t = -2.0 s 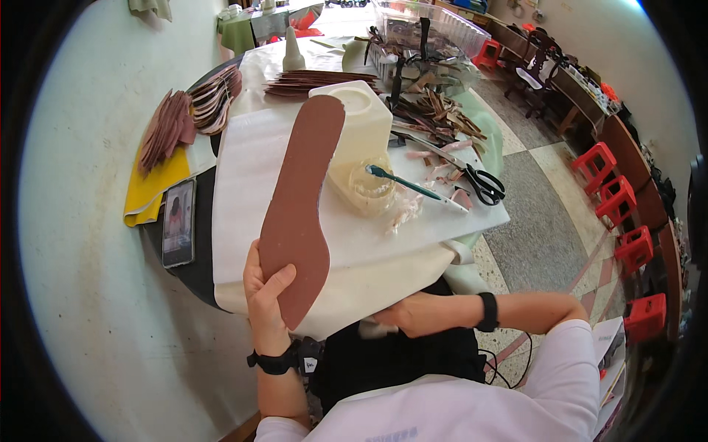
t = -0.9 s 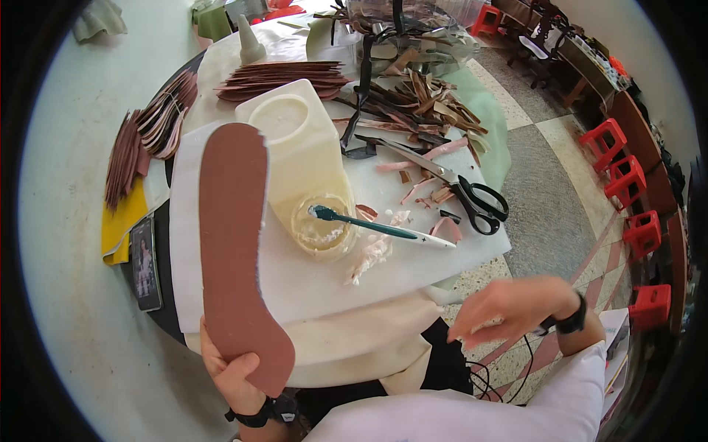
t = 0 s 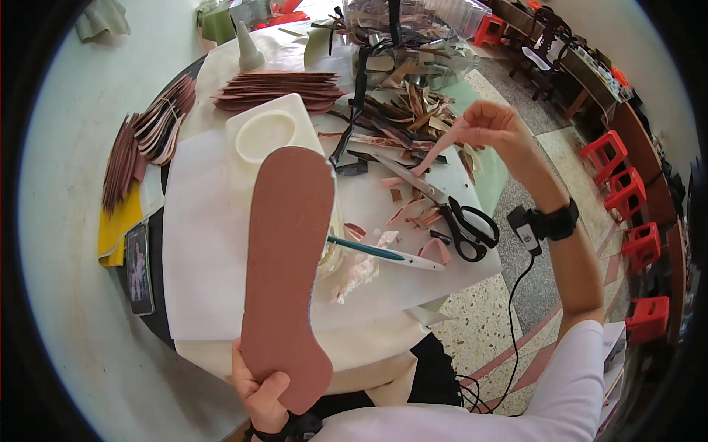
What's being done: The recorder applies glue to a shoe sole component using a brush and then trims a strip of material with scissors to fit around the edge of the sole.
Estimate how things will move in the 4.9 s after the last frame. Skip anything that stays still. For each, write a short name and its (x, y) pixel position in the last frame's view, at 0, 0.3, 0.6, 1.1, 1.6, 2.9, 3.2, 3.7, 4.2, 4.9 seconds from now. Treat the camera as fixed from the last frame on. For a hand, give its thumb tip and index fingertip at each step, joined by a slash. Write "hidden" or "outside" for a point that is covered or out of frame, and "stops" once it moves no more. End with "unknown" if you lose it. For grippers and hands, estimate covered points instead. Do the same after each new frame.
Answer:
reddish-brown insole: (281, 276) (296, 283) (341, 279) (387, 275) (417, 284) (427, 299) (425, 306) (417, 301) (404, 279) (472, 282)
pink edging strip: (436, 150) (450, 112) (535, 187) (461, 315) (428, 340) (427, 354) (436, 364) (470, 374) (514, 368) (464, 334)
left hand: (282, 372)/(257, 336) (292, 380)/(263, 350) (321, 370)/(295, 337) (374, 343)/(370, 308) (409, 348)/(411, 336) (407, 354)/(413, 348) (407, 359)/(412, 356) (412, 356)/(417, 356) (411, 330)/(414, 328) (455, 342)/(456, 337)
right hand: (464, 133)/(463, 130) (517, 67)/(510, 56) (548, 157)/(533, 140) (465, 309)/(467, 301) (434, 341)/(428, 349) (441, 350)/(432, 354) (441, 360)/(437, 367) (471, 373)/(468, 377) (510, 368)/(510, 371) (469, 337)/(469, 333)

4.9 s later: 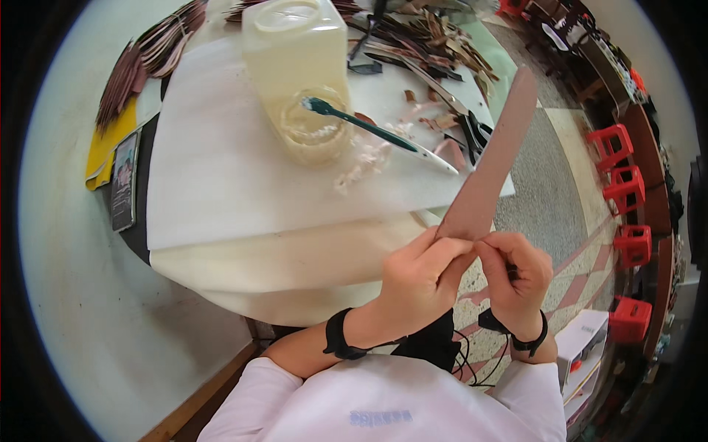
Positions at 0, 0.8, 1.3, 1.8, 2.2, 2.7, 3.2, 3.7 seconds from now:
reddish-brown insole: (487, 182) (425, 155) (460, 195) (470, 224) (472, 238) (473, 243) (463, 247) (461, 249)
pink edging strip: (476, 245) (533, 216) (491, 227) (468, 251) (482, 253) (495, 250) (498, 240) (498, 240)
left hand: (466, 253)/(469, 244) (401, 240)/(395, 212) (415, 255)/(420, 224) (427, 250)/(434, 236) (428, 255)/(443, 243) (428, 259)/(442, 251) (427, 261)/(442, 251) (423, 266)/(442, 253)
right hand: (481, 248)/(482, 242) (500, 154)/(489, 163) (508, 226)/(508, 224) (489, 263)/(484, 250) (502, 265)/(501, 255) (507, 251)/(518, 249) (505, 238)/(516, 238) (502, 237)/(512, 238)

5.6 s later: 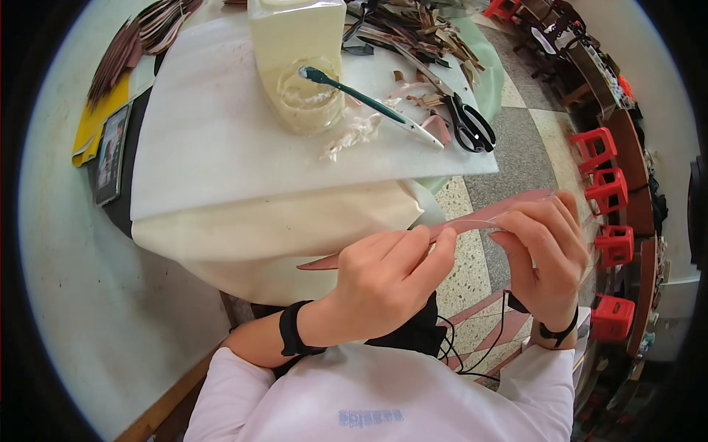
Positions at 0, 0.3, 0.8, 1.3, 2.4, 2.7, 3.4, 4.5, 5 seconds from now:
reddish-brown insole: (448, 227) (446, 226) (434, 232) (433, 236) (429, 237) (425, 237) (420, 232) (428, 219) (427, 230)
pink edging strip: (485, 222) (487, 215) (474, 218) (461, 227) (460, 227) (460, 231) (456, 228) (483, 178) (484, 190)
left hand: (414, 256)/(449, 229) (421, 254)/(443, 231) (403, 255)/(440, 224) (396, 254)/(432, 229) (397, 253)/(425, 235) (410, 258)/(431, 241) (399, 256)/(425, 235) (405, 238)/(415, 226) (409, 238)/(414, 231)
right hand: (503, 231)/(509, 220) (511, 217)/(510, 207) (502, 208)/(502, 208) (499, 228)/(494, 221) (486, 233)/(489, 224) (483, 240)/(490, 228) (484, 234)/(484, 224) (448, 275)/(509, 213) (536, 166)/(548, 152)

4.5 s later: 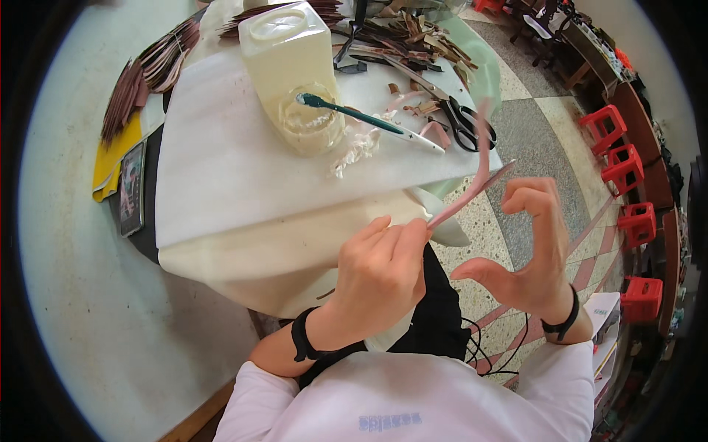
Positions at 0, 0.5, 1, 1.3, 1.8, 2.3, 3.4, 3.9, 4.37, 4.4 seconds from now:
reddish-brown insole: (434, 223) (434, 233) (422, 232) (421, 233) (406, 229) (404, 230) (408, 234) (415, 236) stops
pink edging strip: (481, 177) (485, 188) (472, 187) (473, 188) (458, 188) (457, 189) (446, 184) (447, 178) (436, 174) (436, 174)
left hand: (414, 244)/(421, 231) (417, 243)/(421, 235) (405, 242)/(410, 233) (404, 242)/(411, 232) (393, 237)/(399, 229) (389, 237)/(394, 230) (381, 246)/(380, 245) (385, 251)/(385, 248) (384, 246)/(387, 242) (383, 245)/(386, 240)
right hand: (456, 274)/(507, 208) (530, 158)/(543, 142) (498, 127)/(507, 155) (482, 122)/(486, 147) (505, 122)/(510, 149) (500, 132)/(506, 155) (482, 152)/(485, 189) (481, 148)/(483, 166) (483, 168)/(487, 170) (482, 168)/(486, 170)

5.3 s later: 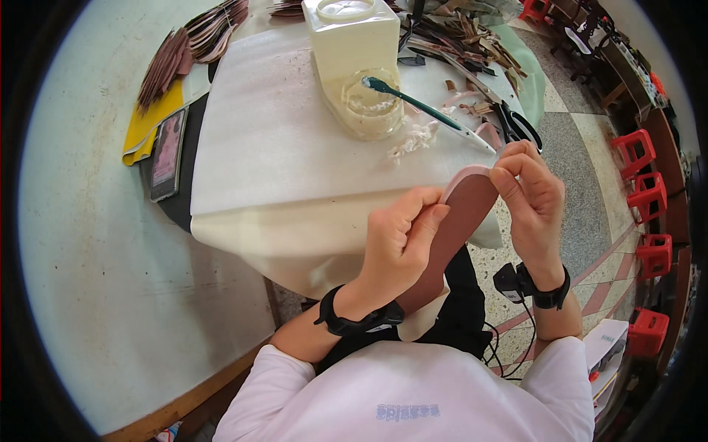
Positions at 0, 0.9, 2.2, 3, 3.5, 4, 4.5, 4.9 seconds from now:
reddish-brown insole: (446, 234) (436, 240) (386, 241) (375, 211) (372, 232) stops
pink edging strip: (456, 179) (441, 194) (395, 166) (307, 149) (289, 175) (299, 172) (308, 173) (309, 175)
short brown strip: hidden hidden hidden hidden (503, 63) (523, 39) (534, 61) hidden
left hand: (438, 209)/(445, 199) (428, 250)/(433, 200) (381, 160)/(394, 164) (286, 142)/(301, 143) (274, 166)/(283, 169) (284, 160)/(293, 168) (293, 159)/(302, 167) (292, 165)/(302, 171)
right hand: (490, 174)/(496, 181) (477, 194)/(476, 192) (475, 177)/(469, 177) (514, 94)/(513, 94) (507, 59)/(505, 56) (527, 30)/(521, 21) (534, 35)/(534, 46) (511, 31)/(511, 39)

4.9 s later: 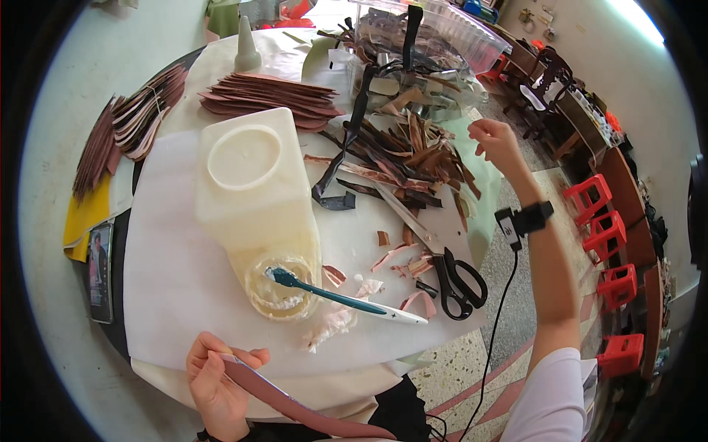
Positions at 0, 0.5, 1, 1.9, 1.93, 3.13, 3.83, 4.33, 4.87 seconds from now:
reddish-brown insole: (293, 409) (292, 408) (292, 414) outside outside outside (380, 430) (373, 425) (371, 425)
pink edging strip: (227, 357) (228, 355) (243, 357) (301, 418) (309, 421) (360, 414) (395, 382) (385, 371) (382, 370)
pink and dark brown strip: hidden hidden (445, 119) (453, 380) (441, 384) (358, 389) (389, 362) (381, 365) (377, 364)
left hand: (209, 350)/(220, 348) (210, 344)/(224, 347) (224, 350)/(237, 354) (281, 411)/(294, 412) (284, 413)/(300, 413) (344, 407)/(355, 409) (381, 377)/(392, 376) (371, 370)/(381, 364) (367, 368)/(375, 361)
right hand: (468, 128)/(467, 136) (465, 131)/(463, 128) (471, 130)/(473, 129) (474, 331)/(460, 325) (458, 339)/(444, 331) (352, 372)/(354, 371) (391, 349)/(393, 348) (382, 361)/(388, 359) (375, 356)/(379, 354)

